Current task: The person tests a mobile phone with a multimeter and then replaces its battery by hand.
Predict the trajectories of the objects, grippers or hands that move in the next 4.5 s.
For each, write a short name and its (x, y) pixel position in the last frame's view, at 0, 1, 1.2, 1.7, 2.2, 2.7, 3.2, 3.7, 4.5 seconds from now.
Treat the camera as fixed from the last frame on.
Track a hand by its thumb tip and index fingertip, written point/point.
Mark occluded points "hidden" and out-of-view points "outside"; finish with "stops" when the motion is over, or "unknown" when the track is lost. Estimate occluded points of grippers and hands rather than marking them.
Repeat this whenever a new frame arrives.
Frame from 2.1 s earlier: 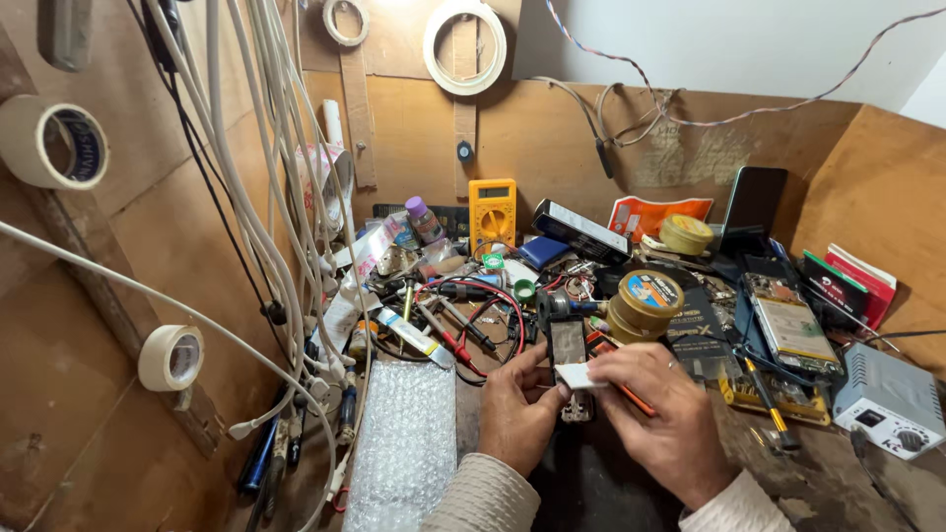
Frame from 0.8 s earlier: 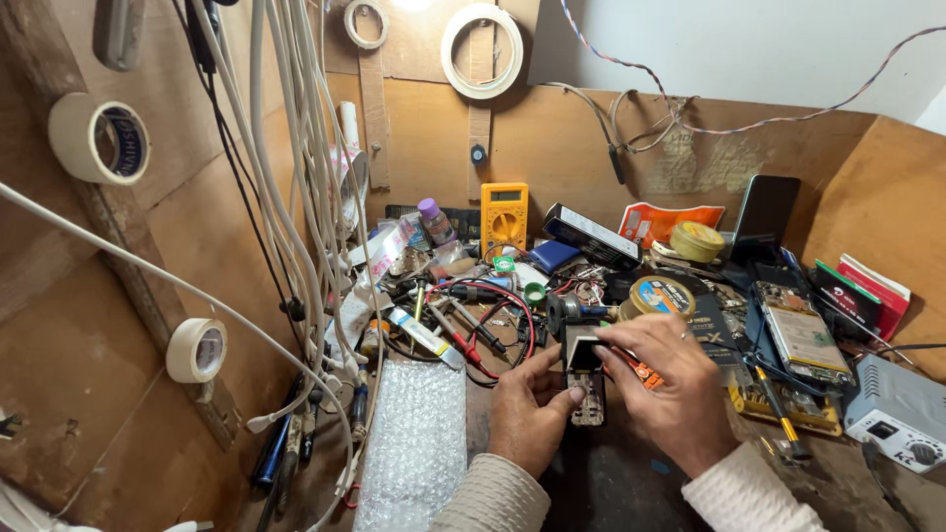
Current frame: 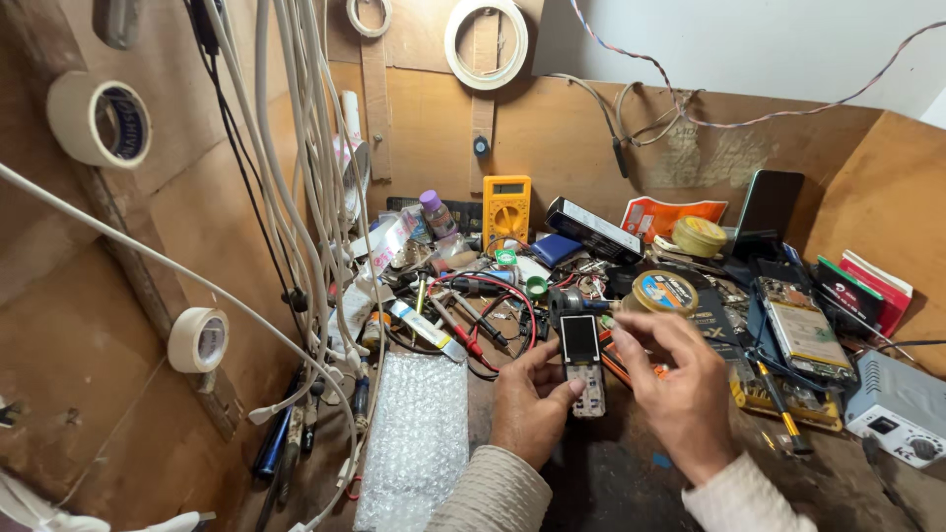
small black keypad phone without front cover: (582, 365) (596, 366) (603, 370) (619, 371) (628, 376) (634, 378) hidden hidden hidden
left hand: (580, 383)/(570, 337) (604, 371)/(576, 358) (612, 387)/(583, 361) (637, 383)/(602, 362) (641, 398)/(609, 356) (650, 376)/(618, 357) (901, 432)/(863, 391) unknown
right hand: (617, 339)/(618, 317) (629, 394)/(631, 389) (631, 397)/(629, 383) (653, 400)/(654, 393) (663, 403)/(661, 398) (677, 414)/(674, 405) outside unknown

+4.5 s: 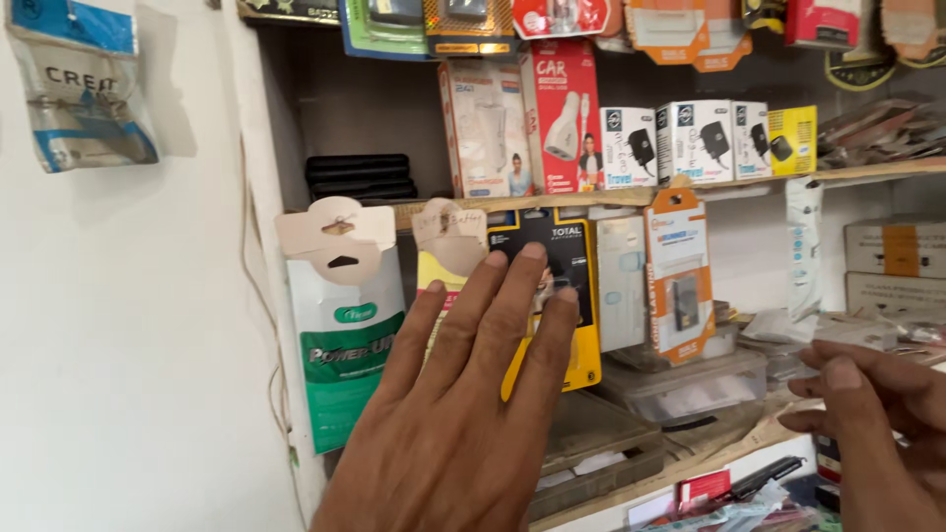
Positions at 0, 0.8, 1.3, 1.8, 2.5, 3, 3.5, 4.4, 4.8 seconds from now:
orange and white battery package: (678, 275) (675, 247) (691, 280) outside hidden hidden hidden hidden hidden
black phone battery: (684, 303) (689, 309) (692, 313) outside hidden hidden hidden hidden hidden
left hand: (542, 394)/(554, 289) (755, 397)/(769, 305) (648, 468)/(611, 451) outside/(173, 513) unknown
right hand: (832, 364)/(824, 350) (716, 367)/(697, 323) (728, 330)/(723, 326) outside outside unknown

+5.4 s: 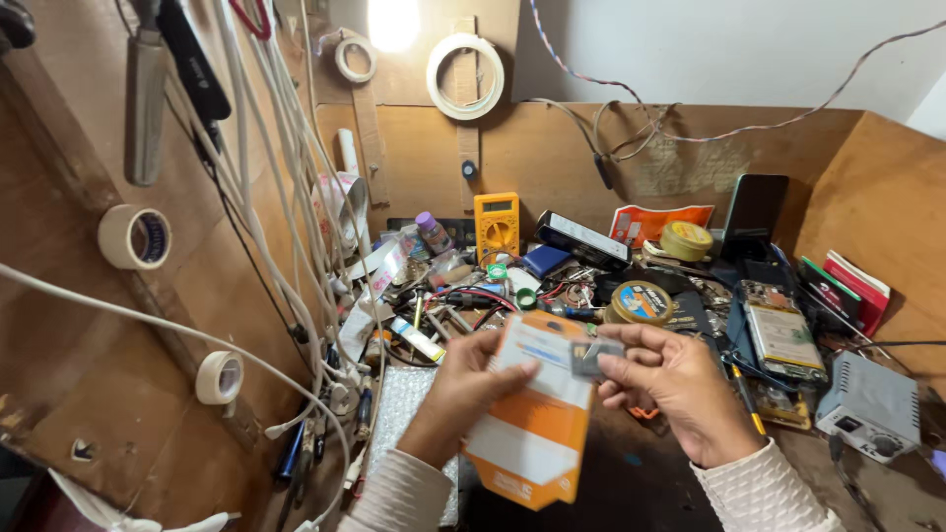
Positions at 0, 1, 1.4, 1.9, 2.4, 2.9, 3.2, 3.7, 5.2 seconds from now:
orange and white battery package: (534, 408) (419, 376) stops
black phone battery: (596, 358) (586, 367) (580, 367) (577, 388) (548, 353) (549, 357) (572, 369) (568, 380) (558, 351)
clear plastic battery sleeve: (596, 358) (584, 365) (580, 364) (577, 388) (557, 357) (559, 361) (580, 373) (580, 405) (559, 364)
left hand: (534, 366)/(541, 345) (563, 352)/(562, 347) (572, 341)/(577, 338) (569, 365)/(571, 374) (528, 331)/(537, 337) (554, 358)/(549, 322) (591, 391)/(569, 323) (591, 408)/(582, 351) (550, 391)/(560, 356)
right hand: (609, 362)/(599, 339) (590, 376)/(588, 354) (596, 371)/(597, 362) (595, 395)/(597, 387) (602, 391)/(609, 391) (619, 371)/(622, 368) (613, 350)/(618, 346) (579, 361)/(576, 367) (578, 316)/(578, 332)

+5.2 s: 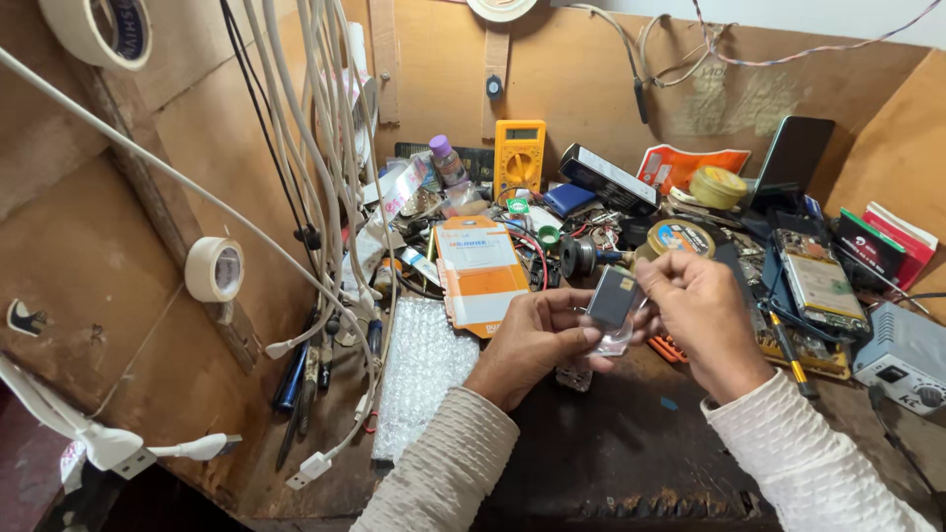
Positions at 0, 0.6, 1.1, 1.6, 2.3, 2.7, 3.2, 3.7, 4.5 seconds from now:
black phone battery: (612, 297) (613, 303) (619, 302) (632, 292) (634, 293) (637, 287) (580, 314) (524, 279) (622, 306)
clear plastic battery sleeve: (610, 312) (607, 313) (611, 311) (623, 300) (628, 299) (624, 296) (590, 305) (613, 261) (522, 277)
left hand: (598, 338)/(612, 303) (585, 328)/(600, 297) (590, 314)/(591, 328) (567, 279)/(552, 292) (612, 311)/(603, 319) (565, 284)/(578, 306) (529, 269)/(582, 287) (511, 274)/(504, 250) (594, 307)/(595, 292)
right hand: (642, 261)/(636, 280) (633, 272)/(624, 285) (638, 276)/(631, 288) (653, 268)/(650, 280) (650, 269)/(647, 275) (658, 260)/(657, 262) (609, 260)/(611, 270) (662, 239)/(660, 246) (632, 306)/(630, 302)

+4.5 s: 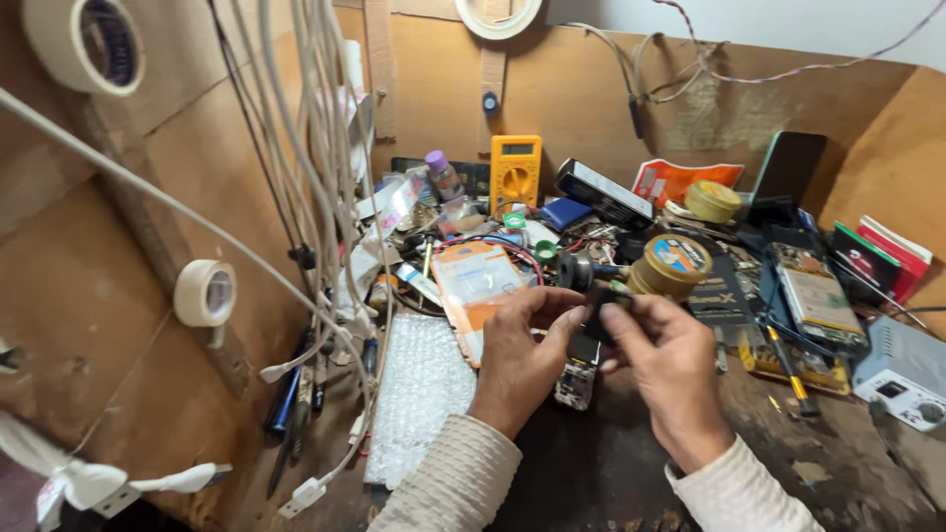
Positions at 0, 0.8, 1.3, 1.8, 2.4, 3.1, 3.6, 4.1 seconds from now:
small black keypad phone without front cover: (578, 372) (654, 359) (640, 313) (614, 325) (594, 333) (582, 332) (584, 335) (590, 337)
black phone battery: (603, 313) (657, 345) (684, 342) (656, 347) (613, 334) (609, 334) (593, 344) (588, 344)
left hand: (575, 316)/(575, 300) (609, 381)/(599, 325) (588, 314)/(601, 297) (564, 300)/(595, 292) (557, 305)/(584, 287) (557, 309)/(583, 294) stops
right hand: (612, 313)/(610, 308) (659, 356)/(660, 335) (694, 355)/(700, 323) (681, 348)/(669, 340) (634, 335)/(629, 322) (632, 333)/(630, 319) (607, 343)/(606, 326) (601, 343)/(601, 330)

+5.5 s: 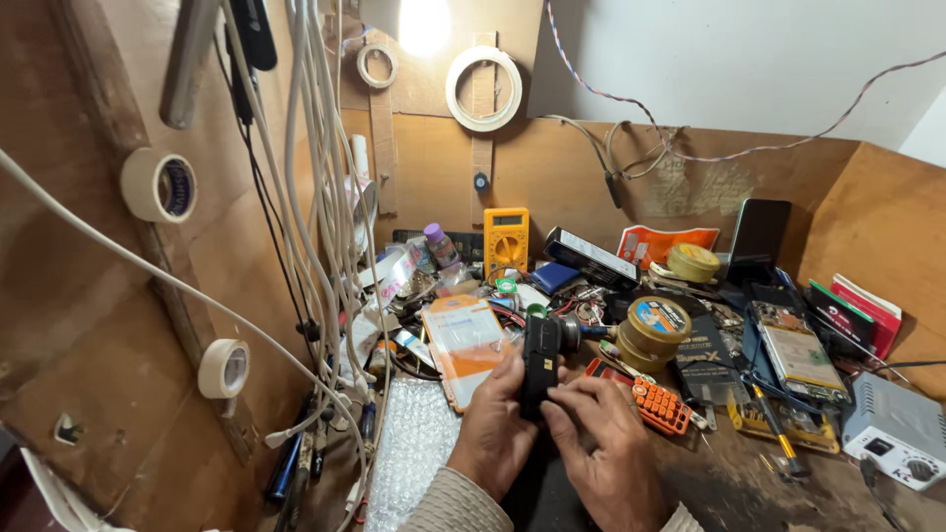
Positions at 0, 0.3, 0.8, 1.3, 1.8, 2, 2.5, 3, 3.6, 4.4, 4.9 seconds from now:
left hand: (515, 352)/(543, 339) (503, 342)/(544, 326) (543, 383)/(527, 334) (542, 389)/(530, 341) (539, 390)/(521, 341) (538, 389)/(519, 340) (537, 389)/(529, 351) (539, 390)/(518, 341) (533, 389)/(516, 351) (536, 392)/(523, 349) (541, 394)/(526, 348)
right hand: (542, 409)/(552, 386) (535, 405)/(550, 385) (565, 380)/(554, 373) stops

